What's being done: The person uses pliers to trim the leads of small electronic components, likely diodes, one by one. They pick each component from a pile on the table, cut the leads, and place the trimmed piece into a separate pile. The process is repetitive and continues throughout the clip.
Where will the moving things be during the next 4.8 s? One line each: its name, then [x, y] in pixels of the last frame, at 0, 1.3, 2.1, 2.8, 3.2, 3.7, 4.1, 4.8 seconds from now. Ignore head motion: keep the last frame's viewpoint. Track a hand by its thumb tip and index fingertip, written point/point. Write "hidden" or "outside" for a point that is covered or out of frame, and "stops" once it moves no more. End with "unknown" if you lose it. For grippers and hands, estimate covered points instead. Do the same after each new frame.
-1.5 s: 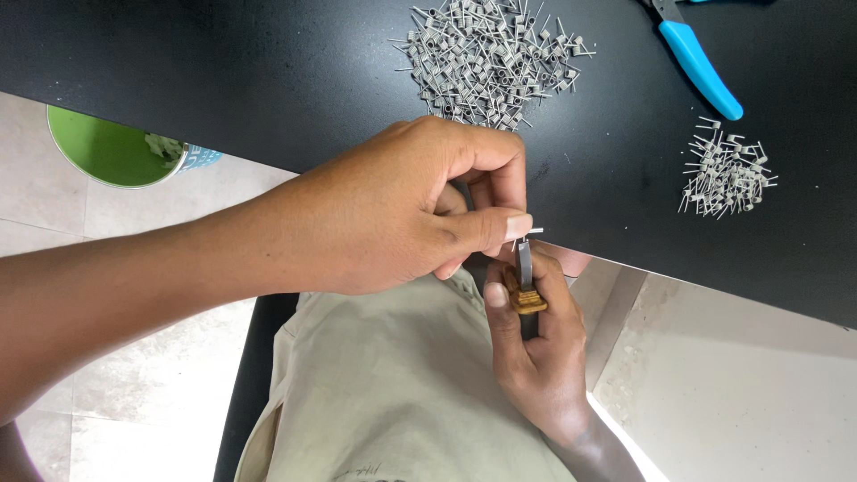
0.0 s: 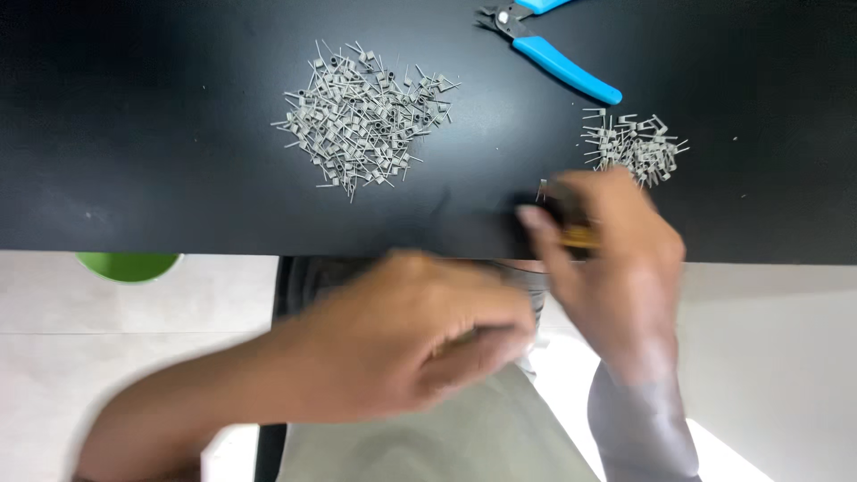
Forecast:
yellow and black flat-nose pliers: [573, 228] [459, 178] [599, 271] [556, 282] [477, 298] [478, 297] [481, 297] [499, 322]
metal rod tool with yellow handle: hidden [437, 345] [429, 267] [406, 257] [378, 265] [381, 257] [386, 259] [382, 300]
small wire coil with two leads: hidden hidden [528, 236] [452, 230] [419, 242] [434, 236] [440, 236] [447, 270]
left hand: [525, 343]/[483, 367] [485, 348]/[473, 362] [461, 279]/[491, 226] [431, 264]/[449, 229] [405, 269]/[410, 249] [404, 263]/[415, 238] [402, 260]/[408, 246] [407, 296]/[424, 279]
right hand: [532, 210]/[552, 190] [431, 160]/[431, 140] [524, 249]/[537, 217] [532, 283]/[576, 258] [453, 302]/[457, 250] [451, 296]/[450, 257] [456, 298]/[454, 260] [465, 319]/[460, 284]

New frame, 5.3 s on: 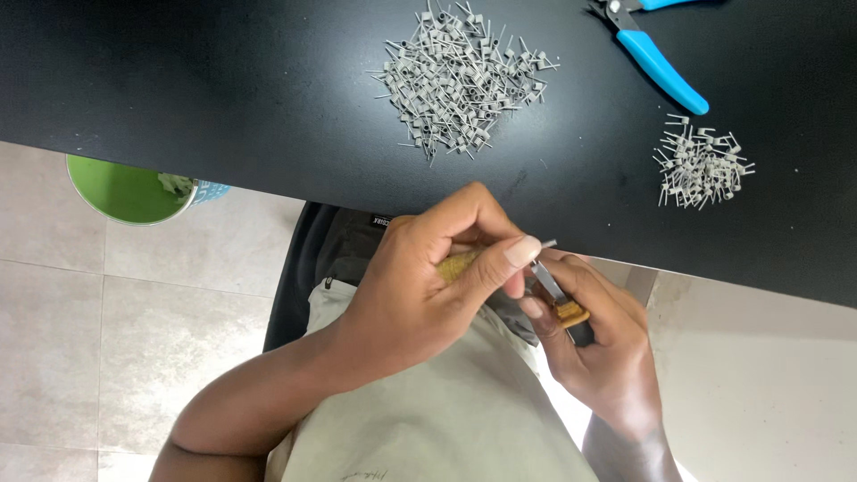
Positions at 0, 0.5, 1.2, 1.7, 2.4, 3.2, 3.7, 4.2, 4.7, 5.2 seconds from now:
yellow and black flat-nose pliers: [564, 305] [567, 314] [580, 373] [719, 318] [583, 304] [606, 305] [606, 303] [606, 282] [610, 312] [550, 329]
metal rod tool with yellow handle: [466, 264] [466, 263] [506, 414] [515, 354] [528, 269] [544, 291] [575, 253] [553, 238] [544, 284] [486, 301]
small wire coil with two leads: [534, 256] [537, 263] [518, 410] [542, 339] [572, 249] [575, 263] [567, 255] [552, 227] [546, 284] [483, 295]
left hand: [528, 248]/[514, 267] [527, 254]/[519, 272] [529, 397]/[476, 447] [580, 290]/[589, 303] [575, 253]/[565, 268] [578, 243]/[566, 310] [573, 237]/[553, 299] [545, 250]/[547, 230] [520, 281]/[520, 267] [464, 285]/[483, 290]
right hand: [531, 298]/[529, 264] [535, 301]/[535, 274] [580, 337]/[556, 342] [668, 303]/[647, 274] [555, 284]/[559, 252] [572, 281]/[573, 266] [588, 270]/[571, 259] [613, 254]/[571, 241] [651, 263]/[580, 251] [582, 285]/[534, 249]

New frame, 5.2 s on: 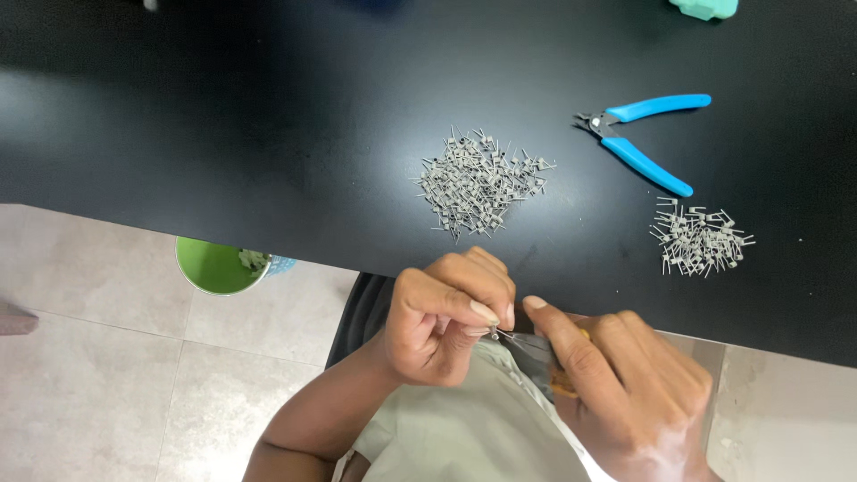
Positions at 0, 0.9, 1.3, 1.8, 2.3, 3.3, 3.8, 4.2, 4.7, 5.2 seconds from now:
yellow and black flat-nose pliers: [553, 364] [554, 344] [549, 348] [544, 376] [532, 372] [536, 388] [575, 372] [566, 345] [561, 338] [557, 335]
metal rod tool with yellow handle: [493, 332] [489, 352] [489, 355] [481, 362] [480, 360] [464, 399] [436, 306] [544, 262] [555, 280] [552, 279]
small wire coil with two leads: [494, 332] [487, 350] [488, 353] [479, 356] [478, 356] [464, 396] [508, 322] [539, 271] [555, 290] [551, 289]
left hand: [477, 321]/[489, 324] [469, 329]/[480, 344] [471, 336]/[480, 344] [458, 353]/[475, 355] [454, 344]/[469, 349] [458, 379]/[461, 379] [489, 326]/[483, 328] [542, 257]/[512, 288] [554, 272]/[531, 292] [549, 274]/[524, 290]
right hand: [577, 329]/[536, 299] [551, 307]/[515, 291] [544, 316]/[514, 296] [560, 343]/[519, 319] [561, 338]/[508, 313] [544, 344]/[513, 343] [551, 335]/[546, 323] [538, 355]/[538, 309] [536, 344]/[538, 307] [532, 340]/[534, 307]

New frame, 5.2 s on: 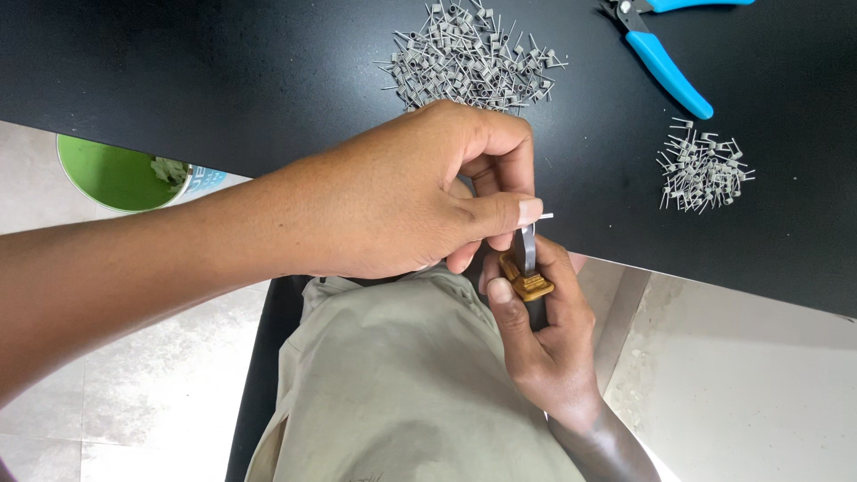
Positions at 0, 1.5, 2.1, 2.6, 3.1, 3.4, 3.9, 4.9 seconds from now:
yellow and black flat-nose pliers: [529, 277] [678, 284] [656, 259] [528, 168] [573, 184] [695, 240] [681, 295] [528, 285]
metal rod tool with yellow handle: [542, 216] [587, 221] hidden hidden [458, 277] [485, 290] [527, 267] [458, 245]
small wire coil with two leads: [529, 225] [571, 227] [617, 193] hidden hidden hidden hidden hidden
small wire coil with two leads: hidden hidden hidden hidden hidden hidden [602, 256] [509, 226]
left hand: [537, 208]/[506, 227] [585, 200]/[552, 216] [537, 336]/[513, 347] [462, 244]/[456, 263] [481, 281]/[479, 288] [522, 310]/[529, 304] [565, 289]/[604, 238] [486, 248]/[496, 232]
right hand: [501, 283]/[505, 244] [630, 285]/[645, 237] [583, 231]/[633, 237] [520, 130]/[507, 122] [547, 148]/[559, 148] [624, 190]/[619, 187] [600, 262]/[626, 262] [504, 278]/[511, 238]

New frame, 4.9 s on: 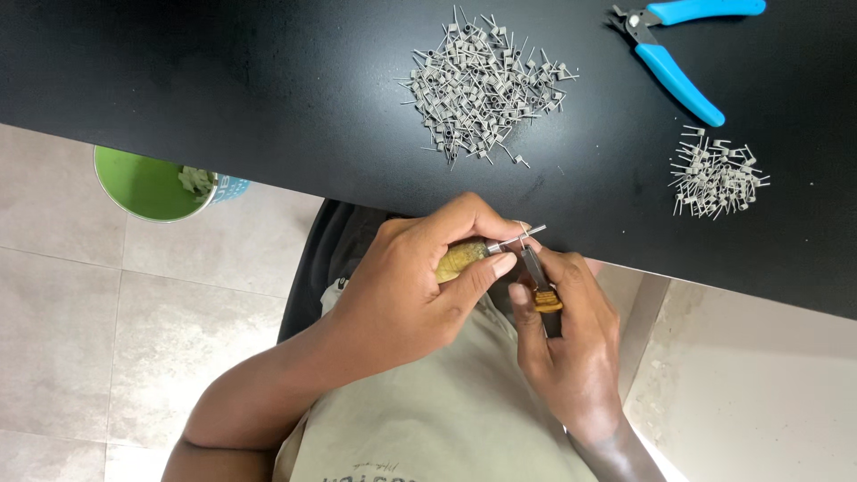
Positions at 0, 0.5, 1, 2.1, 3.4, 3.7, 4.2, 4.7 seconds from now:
yellow and black flat-nose pliers: [544, 292] [552, 304] [558, 313] [594, 356] [580, 307] [592, 315] [601, 313] [595, 310]
metal rod tool with yellow handle: [477, 253] [473, 258] [470, 261] [528, 409] [508, 263] [564, 262] [520, 300] [537, 276]
small wire coil with two leads: [525, 236] [533, 255] [535, 262] [548, 407] [558, 254] [558, 265] [554, 276] [545, 256]
left hand: [503, 256]/[512, 241] [531, 242]/[505, 257] [530, 247]/[518, 280] [551, 395]/[500, 467] [558, 254]/[543, 278] [556, 256]/[539, 302] [558, 252]/[543, 321] [536, 256]/[537, 254]
right hand: [521, 285]/[526, 247] [514, 297]/[513, 285] [524, 305]/[522, 281] [560, 311]/[562, 319] [548, 294]/[546, 269] [559, 300]/[557, 278] [571, 291]/[566, 276] [579, 285]/[554, 268]

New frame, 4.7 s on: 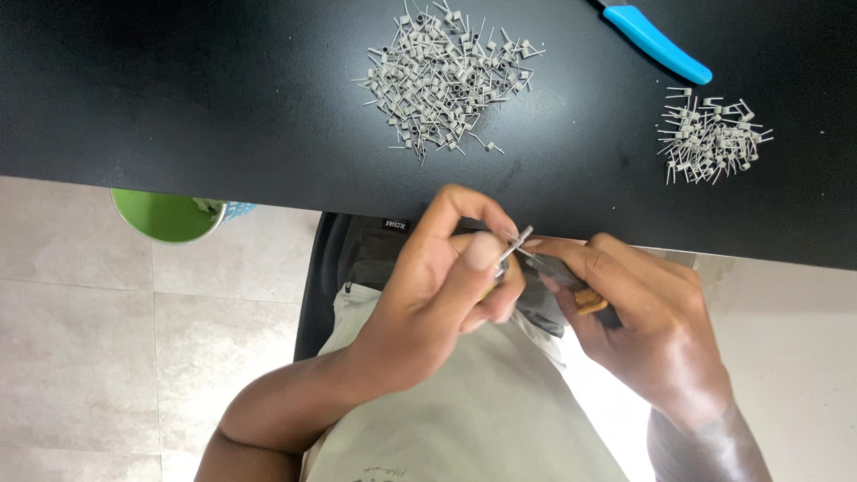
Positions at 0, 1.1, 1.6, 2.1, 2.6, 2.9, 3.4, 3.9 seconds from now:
yellow and black flat-nose pliers: [580, 292] [538, 313] [510, 309] [519, 297] [518, 302] [520, 304] [548, 324] [506, 325]
metal rod tool with yellow handle: [501, 265] [459, 283] [418, 301] [432, 316] [437, 317] [442, 317] [438, 320] [438, 324]
small wire coil with two leads: [517, 242] [459, 283] [423, 298] [433, 313] stops
left hand: [491, 246]/[504, 242] [438, 276]/[446, 269] [397, 286]/[406, 290] [412, 296]/[417, 302] [419, 298]/[423, 304] [422, 299]/[434, 304] [431, 303]/[441, 308] [419, 313]/[423, 311]
right hand: [563, 267]/[533, 253] [550, 266]/[518, 241] [502, 299]/[476, 240] [507, 258]/[476, 235] [516, 285]/[471, 241] [504, 265]/[474, 240] [601, 282]/[523, 242] [536, 289]/[482, 256]

